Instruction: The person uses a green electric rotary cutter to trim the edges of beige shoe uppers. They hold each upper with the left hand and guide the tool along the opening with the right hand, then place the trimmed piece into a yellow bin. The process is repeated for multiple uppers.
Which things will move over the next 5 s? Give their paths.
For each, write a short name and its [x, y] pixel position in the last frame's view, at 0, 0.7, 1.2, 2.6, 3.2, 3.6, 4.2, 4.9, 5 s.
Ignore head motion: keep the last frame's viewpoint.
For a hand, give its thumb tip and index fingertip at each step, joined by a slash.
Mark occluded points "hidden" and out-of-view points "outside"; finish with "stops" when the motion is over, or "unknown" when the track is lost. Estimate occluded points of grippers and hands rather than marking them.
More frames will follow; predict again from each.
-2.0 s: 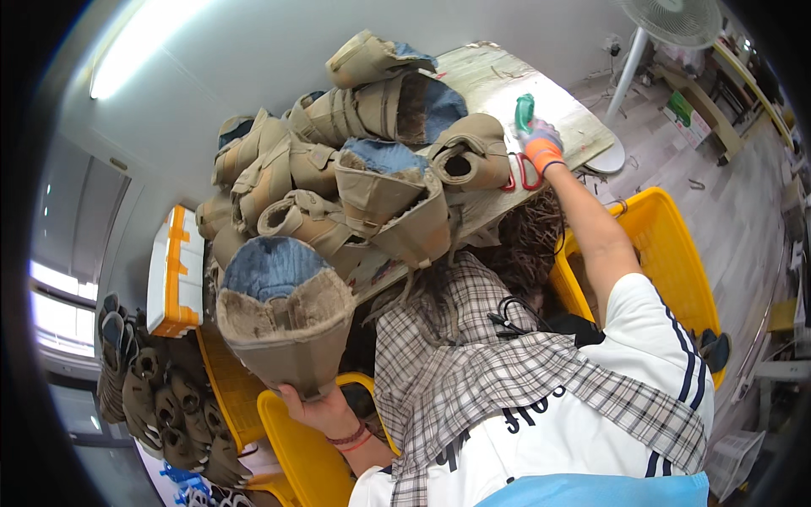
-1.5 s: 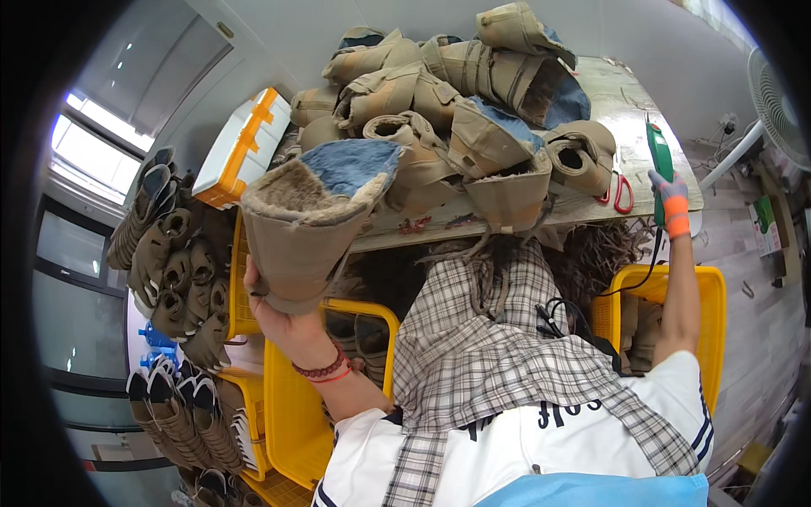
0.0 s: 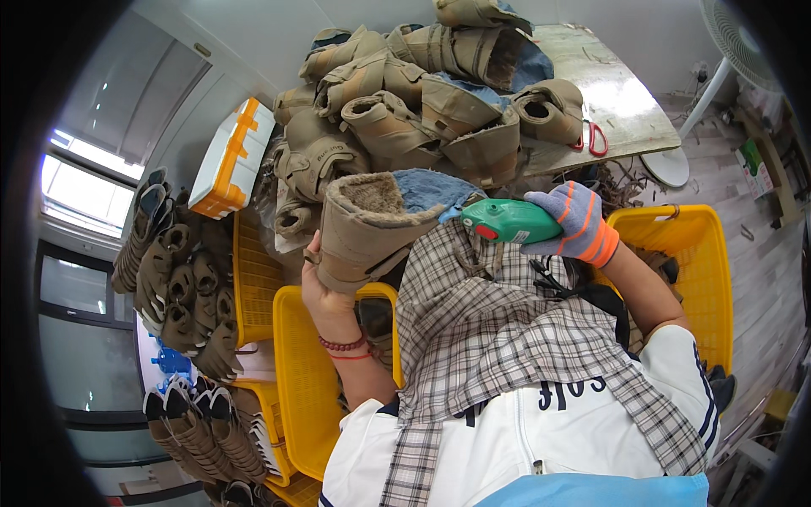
green electric cutter: [509, 221] [487, 233] [461, 230] [472, 146] [581, 166] [592, 171] [577, 150] [553, 182] [552, 181]
beige shoe upper: [380, 226] [359, 234] [318, 227] [338, 172] [349, 58] [332, 70] stops
beige shoe upper: [459, 105] [459, 105] [459, 105] [459, 105] [459, 105] [460, 101] [411, 64] [410, 124] [410, 126]
left hand: [309, 242]/[321, 220] [294, 266]/[305, 233] [337, 271]/[305, 237] [382, 252]/[367, 225] [290, 123]/[273, 104] [415, 115]/[433, 126] [334, 74]/[347, 62] [334, 125]/[342, 117] [338, 124]/[347, 116]
right hand: [528, 245]/[533, 195] [504, 263]/[511, 207] [479, 265]/[481, 213] [485, 181]/[487, 164] [584, 185]/[586, 185] [595, 188]/[596, 190] [574, 179]/[595, 155] [559, 214]/[581, 170] [558, 213]/[580, 169]

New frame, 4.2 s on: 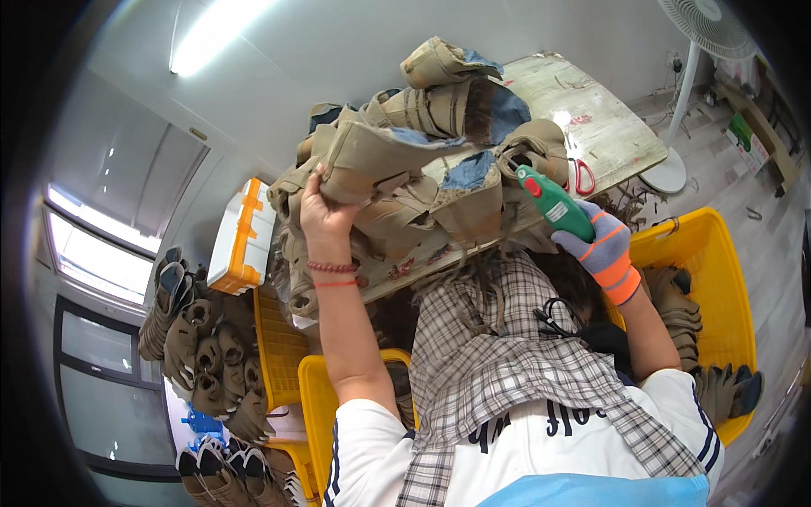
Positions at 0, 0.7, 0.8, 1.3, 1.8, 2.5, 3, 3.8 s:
green electric cutter: [554, 204] [531, 246] [529, 246] [523, 239] [501, 232] [485, 215] [490, 203] [533, 159]
beige shoe upper: [378, 158] [387, 218] [389, 218] [389, 213] [378, 204] [377, 187] [384, 188] [340, 182]
left hand: [316, 169]/[326, 155] [326, 217]/[331, 210] [330, 215]/[336, 208] [324, 215]/[332, 204] [327, 228]/[336, 201] [404, 245]/[402, 233] [433, 259]/[431, 241] [377, 258]/[366, 235]
right hand: [554, 235]/[572, 205] [543, 274]/[556, 230] [541, 274]/[554, 230] [534, 270]/[551, 224] [510, 269]/[524, 224] [488, 253]/[501, 213] [496, 238]/[503, 215] [542, 187]/[542, 184]

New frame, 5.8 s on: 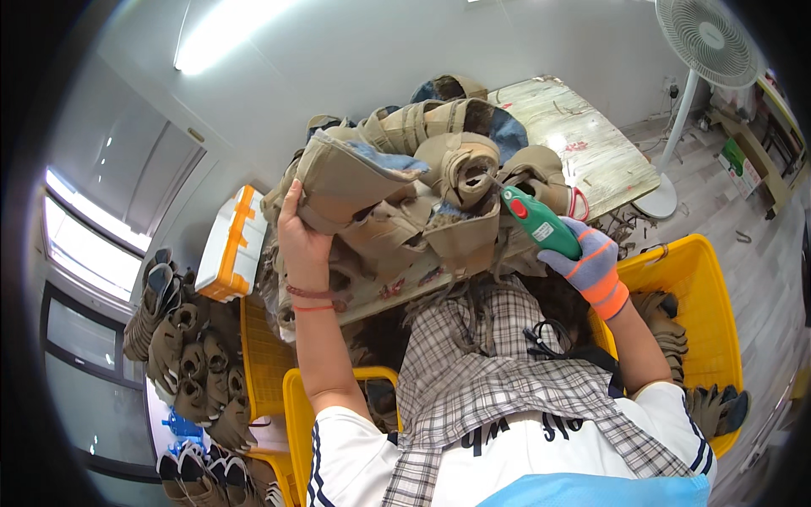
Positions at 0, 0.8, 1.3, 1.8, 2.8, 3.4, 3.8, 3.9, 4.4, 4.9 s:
green electric cutter: [539, 223] [490, 263] [487, 271] [462, 261] [466, 232] [539, 205] [569, 203] [578, 204] [575, 210] [526, 231]
beige shoe upper: [348, 180] [332, 268] [350, 268] [334, 257] [356, 221] [268, 141] [336, 129] [332, 116] [325, 128] [325, 128]
beige shoe upper: [456, 167] [456, 167] [456, 167] [456, 167] [456, 167] [456, 167] [456, 167] [456, 167] [453, 160] [358, 214]
left hand: [298, 184]/[309, 169] [280, 247]/[295, 231] [292, 241]/[309, 223] [318, 264]/[317, 230] [396, 293]/[398, 277] [289, 213]/[254, 191] [316, 137]/[314, 127] [355, 125]/[353, 119] [482, 158]/[464, 173] [300, 208]/[320, 191]
right hand: [543, 254]/[561, 219] [504, 292]/[518, 245] [499, 303]/[514, 252] [472, 299]/[484, 251] [475, 268]/[479, 245] [538, 229]/[537, 219] [571, 222]/[571, 219] [580, 220]/[578, 218] [574, 231]/[577, 227] [534, 261]/[553, 218]

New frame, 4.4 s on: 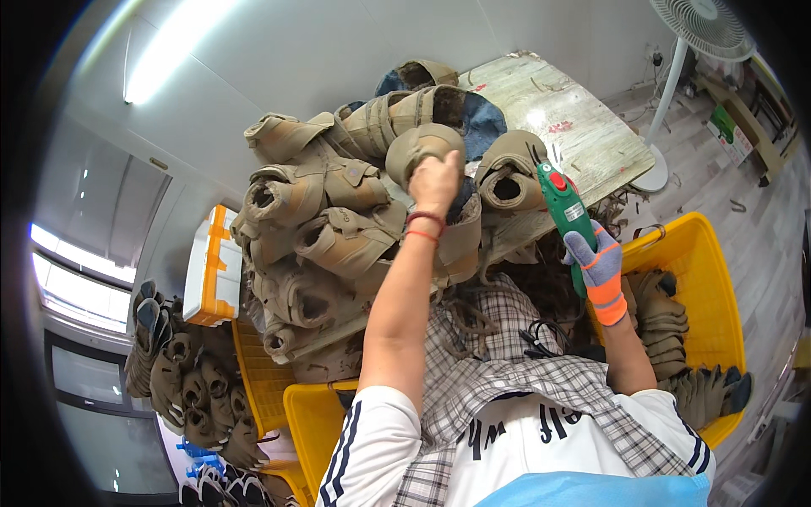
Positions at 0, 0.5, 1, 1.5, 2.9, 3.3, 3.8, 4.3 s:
green electric cutter: [565, 209] [511, 245] [495, 275] [488, 277] [456, 250] [461, 236] [470, 227] [551, 198]
beige shoe upper: [424, 157] [322, 239] [337, 256] [349, 248] [350, 220] [353, 208] [371, 226] [230, 119]
left hand: [456, 154]/[438, 170] [259, 242]/[277, 220] [277, 262]/[288, 244] [286, 253]/[300, 232] [386, 280]/[383, 262] [396, 291]/[395, 275] [402, 316]/[404, 296] [222, 177]/[223, 160]
right hand: [565, 234]/[568, 227] [521, 277]/[541, 230] [509, 305]/[524, 257] [502, 310]/[521, 261] [465, 292]/[476, 249] [470, 279]/[478, 247] [481, 259]/[481, 240] [554, 219]/[555, 215]

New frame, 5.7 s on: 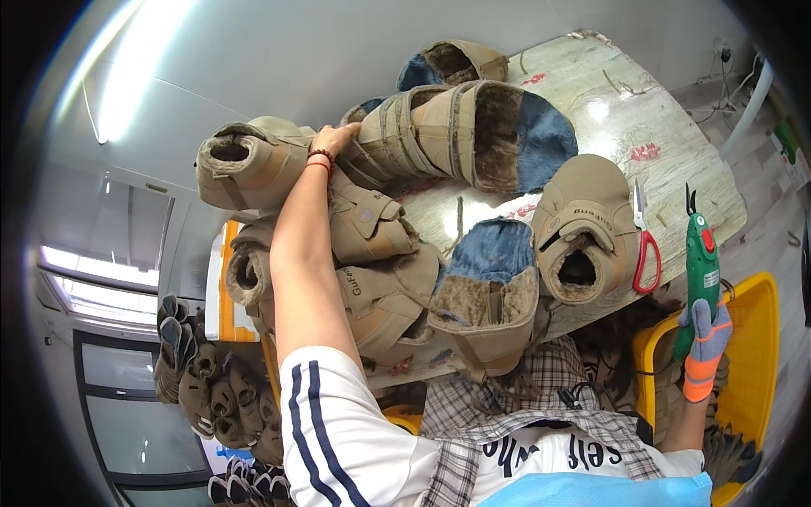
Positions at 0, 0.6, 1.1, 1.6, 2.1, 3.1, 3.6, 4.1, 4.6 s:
green electric cutter: [701, 269] [700, 264] [675, 226] [689, 212] [744, 266] [737, 323] [729, 321] [730, 319] [724, 311]
beige shoe upper: [175, 453] [175, 453] [175, 453] [175, 453] [175, 453] [343, 89] [414, 70] stops
stack of nested beige shoe uppers: [456, 136] [484, 120] [526, 114] stops
red-handled scissors: [645, 247] [645, 247] [645, 247] [645, 247] [668, 228] [673, 199] stops
left hand: [360, 125]/[341, 125] [359, 96]/[354, 100] [399, 115]/[389, 106] [582, 271]/[600, 262] [670, 301]/[681, 253] [334, 70]/[322, 58] [389, 156]/[379, 147] [350, 179]/[348, 179] [349, 187]/[351, 171]
right hand: [702, 299]/[697, 295] [699, 294]/[694, 293] [680, 243]/[670, 244] [701, 212]/[682, 209] [753, 279]/[739, 283] [744, 337]/[726, 322] [735, 337]/[718, 323] [733, 339]/[719, 330] [727, 330]/[714, 316]

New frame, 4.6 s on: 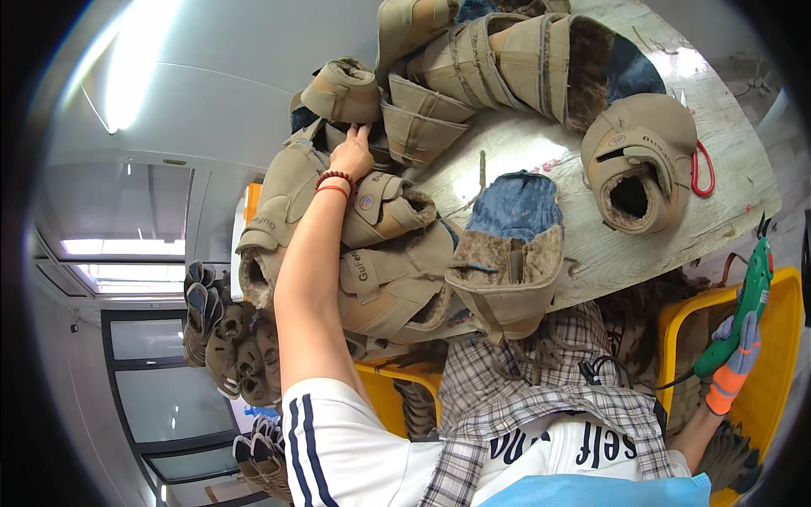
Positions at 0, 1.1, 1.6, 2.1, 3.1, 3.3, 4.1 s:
green electric cutter: [750, 294] [750, 297] [749, 307] [685, 325] [582, 433] [567, 445] [526, 424]
beige shoe upper: [418, 134] [418, 134] [422, 107] [225, 286] [377, 415] [373, 426] outside
left hand: [361, 151]/[362, 135] [385, 145]/[395, 160] [401, 110]/[403, 108] [215, 206]/[225, 183] [317, 292]/[313, 303] [314, 300]/[310, 310] [362, 411]/[350, 378]
right hand: [752, 316]/[740, 298] [750, 319]/[736, 305] [747, 326]/[732, 332] [658, 363]/[688, 324] [584, 439]/[618, 448] [572, 448]/[602, 462] [518, 450]/[551, 419]

